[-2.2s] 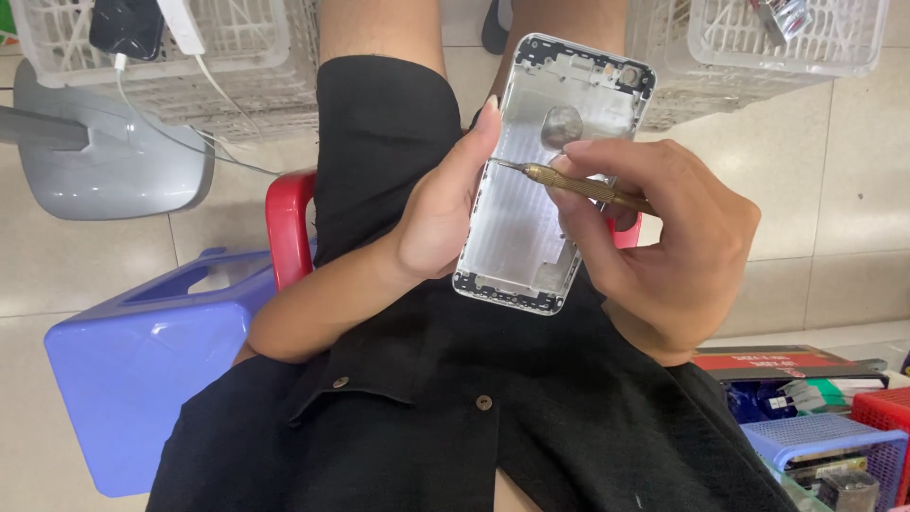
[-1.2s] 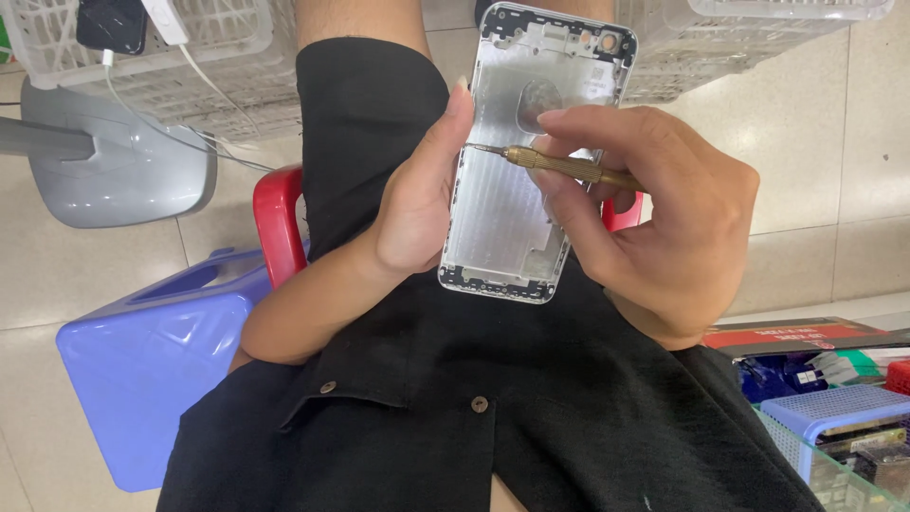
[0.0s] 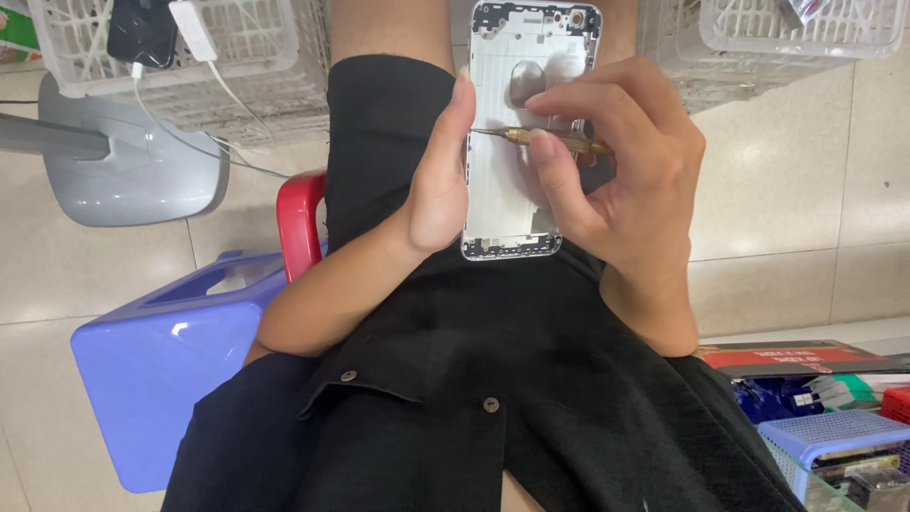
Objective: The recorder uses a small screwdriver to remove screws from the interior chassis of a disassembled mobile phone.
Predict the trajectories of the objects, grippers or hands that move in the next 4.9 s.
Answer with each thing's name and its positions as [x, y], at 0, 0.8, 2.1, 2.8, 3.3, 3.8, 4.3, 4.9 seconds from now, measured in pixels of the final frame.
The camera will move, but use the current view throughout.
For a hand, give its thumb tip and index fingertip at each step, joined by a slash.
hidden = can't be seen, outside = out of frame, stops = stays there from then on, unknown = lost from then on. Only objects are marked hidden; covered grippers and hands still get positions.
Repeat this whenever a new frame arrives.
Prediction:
empty silver phone chassis: [526, 137] [526, 116] [532, 124] [529, 126] stops
brass precision screwdriver: [562, 142] [551, 126] [552, 127] [563, 128] [562, 135] [564, 136] [566, 133] [574, 140]
right hand: [540, 135]/[546, 115] [527, 120]/[530, 101] [531, 138]/[531, 114] [526, 133]/[538, 118] [528, 146]/[530, 117] [522, 141]/[537, 78] [525, 140]/[546, 99] [533, 148]/[556, 102]

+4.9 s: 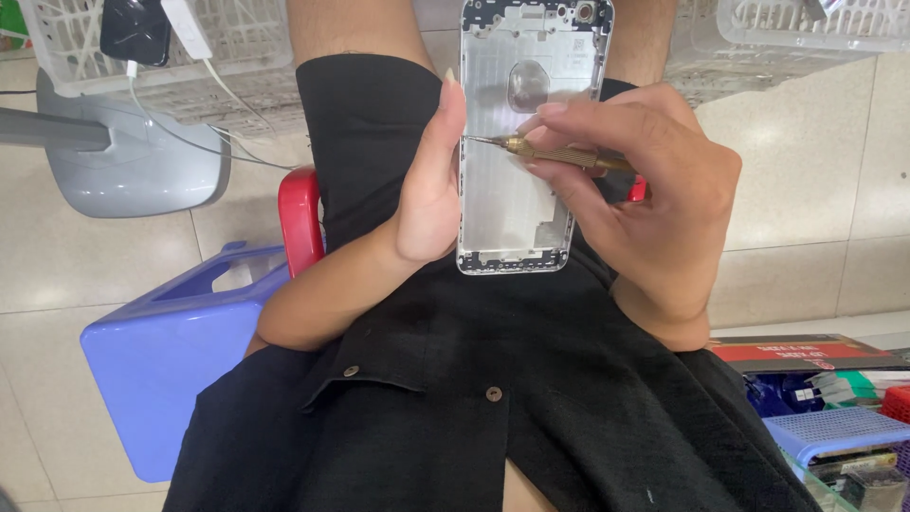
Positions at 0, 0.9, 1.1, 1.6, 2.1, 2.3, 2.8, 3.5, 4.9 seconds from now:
empty silver phone chassis: [529, 139] [535, 145] [524, 148] [473, 105] [445, 107] [450, 102] [456, 105] [447, 114] [505, 170]
brass precision screwdriver: [572, 155] [581, 156] [577, 152] outside outside outside outside outside [528, 201]
left hand: [441, 86]/[543, 97] [450, 90]/[552, 105] [442, 89]/[555, 105] [384, 59]/[521, 72] [357, 59]/[488, 57] [362, 53]/[494, 54] [372, 54]/[505, 60] [357, 55]/[496, 61] [420, 122]/[512, 117]
right hand: [529, 161]/[553, 117] [546, 156]/[568, 121] [543, 145]/[565, 121] [648, 13]/[663, 2] outside outside outside outside [509, 210]/[505, 174]

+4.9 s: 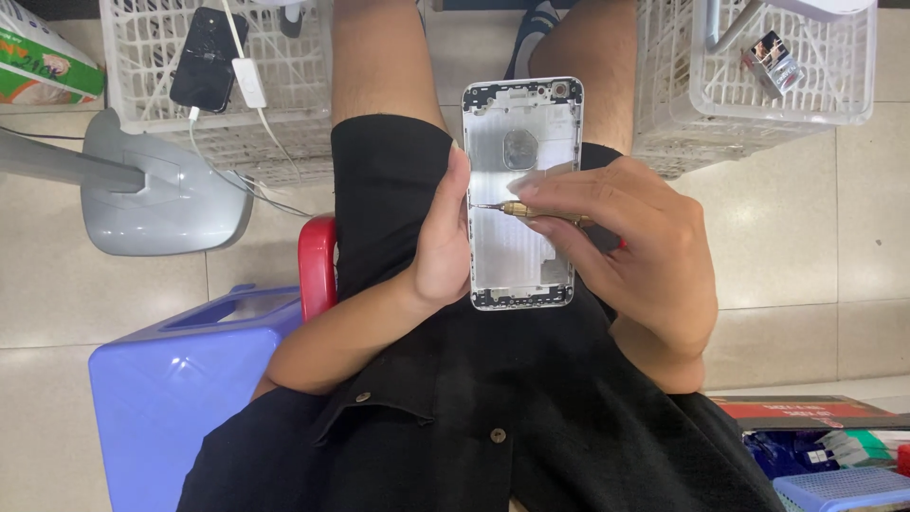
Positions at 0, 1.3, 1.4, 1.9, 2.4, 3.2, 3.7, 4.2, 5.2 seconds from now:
empty silver phone chassis: [522, 196] [526, 197] [528, 196] [526, 195] [526, 194] [513, 182] [516, 155] [521, 168] [511, 164]
brass precision screwdriver: [547, 213] [557, 198] [560, 197] [560, 200] [562, 191] [536, 187] [541, 176] stops
left hand: [451, 156]/[528, 153] [453, 145]/[536, 144] [454, 144]/[539, 144] [451, 142]/[543, 144] [454, 140]/[540, 140] [445, 131]/[531, 133] [438, 104]/[528, 106] [451, 124]/[532, 133] [437, 118]/[529, 139]
right hand: [530, 223]/[529, 189] [541, 213]/[541, 169] [543, 214]/[543, 167] [541, 218]/[542, 165] [543, 210]/[539, 157] [520, 201]/[513, 161] [526, 198]/[521, 150] [531, 176]/[526, 138] [525, 189]/[523, 149]

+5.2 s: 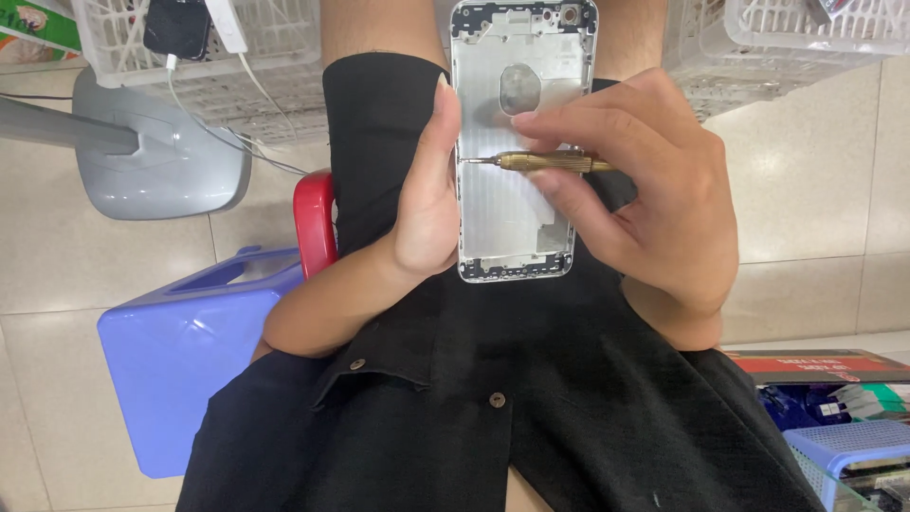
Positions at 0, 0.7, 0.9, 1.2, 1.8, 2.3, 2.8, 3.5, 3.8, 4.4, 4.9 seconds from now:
empty silver phone chassis: [520, 144] [519, 147] [521, 147] [526, 149] [528, 155] [526, 154] [502, 166] outside outside outside outside
brass precision screwdriver: [552, 162] [559, 163] [564, 165] [574, 166] [590, 162] [584, 158] [610, 148] outside outside outside outside
tiny metal bracket: hidden hidden hidden hidden [487, 166] [505, 163] [487, 182] outside outside outside outside
left hand: [434, 89]/[542, 113] [436, 95]/[539, 115] [436, 93]/[546, 110] [441, 98]/[544, 109] [445, 101]/[561, 118] [445, 99]/[562, 113] [418, 111]/[542, 124] outside outside outside outside
right hand: [536, 176]/[534, 134] [529, 179]/[539, 116] [531, 176]/[550, 114] [544, 180]/[565, 103] [573, 155]/[591, 94] [591, 136]/[586, 103] [599, 149]/[608, 116] outside outside outside outside

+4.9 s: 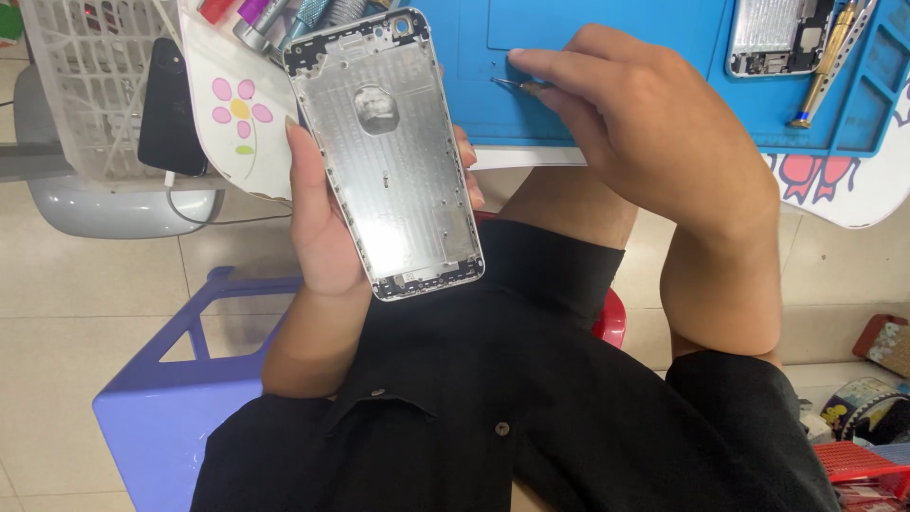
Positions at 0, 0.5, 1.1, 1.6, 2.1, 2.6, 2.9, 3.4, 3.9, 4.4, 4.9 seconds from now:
empty silver phone chassis: [391, 158] [395, 158] [482, 227] [505, 238] outside outside outside stops
brass precision screwdriver: [537, 90] [560, 88] [510, 245] [552, 240] [554, 198] [532, 170] [566, 177] [571, 200] [636, 195] [696, 174] [753, 159]
tiny metal bracket: [385, 179] [389, 181] [460, 218] [516, 247] hidden hidden hidden hidden [595, 198] hidden hidden
left hand: [279, 127]/[429, 107] [282, 127]/[434, 110] [416, 180]/[511, 169] [451, 183]/[528, 196] [344, 6]/outside outside outside [578, 246]/[589, 220] [610, 208]/[601, 191] [698, 154]/[703, 111] [745, 17]/outside
right hand: [542, 94]/[518, 52] [549, 96]/[536, 60] [492, 251]/[477, 228] [524, 246]/[537, 220] [524, 207]/[526, 201] [507, 187]/[510, 181] [533, 195]/[537, 200] [554, 225]/[540, 226] [584, 206]/[582, 202] [656, 168]/[656, 165] [726, 145]/[722, 142]

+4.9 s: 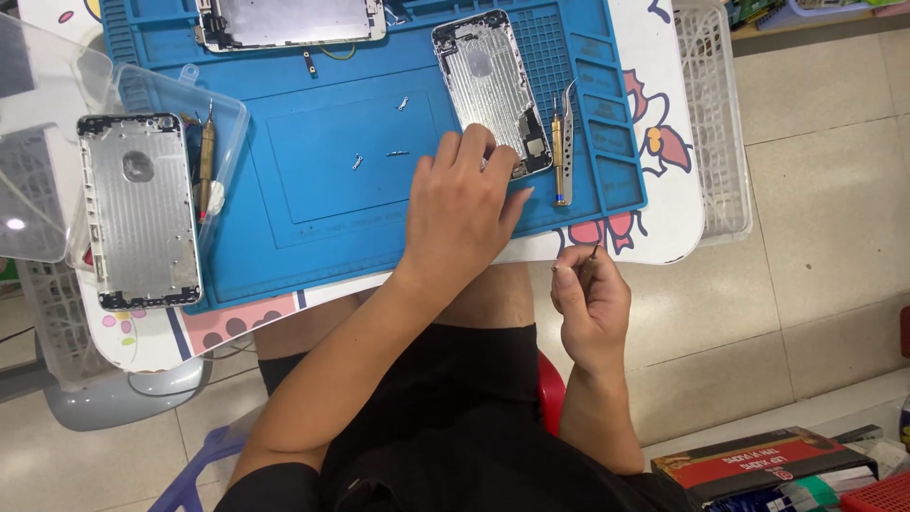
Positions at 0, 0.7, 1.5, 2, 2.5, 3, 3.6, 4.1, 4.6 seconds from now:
brass precision screwdriver: [586, 273] [584, 268] [578, 273] [581, 308] [573, 420] [618, 447] [567, 453] [520, 413] [461, 419]
silver phone chassis with black speaker module: [491, 97] [480, 82] [466, 124] [451, 301] [447, 465] [478, 502] [451, 503] [433, 478] [413, 472]
left hand: [524, 191]/[512, 163] [541, 161]/[515, 79] [488, 192]/[474, 123] [424, 364]/[419, 306] [413, 503]/[424, 426] outside/[449, 477] [423, 437]/[472, 389] [398, 424]/[466, 380] [385, 403]/[469, 371]
right hand: [562, 267]/[559, 265] [560, 267]/[558, 268] [553, 271]/[551, 271] [554, 307]/[554, 309] [546, 423]/[550, 418] [588, 453]/[585, 445] [543, 461]/[542, 448] [492, 414]/[496, 414] [447, 409]/[447, 405]

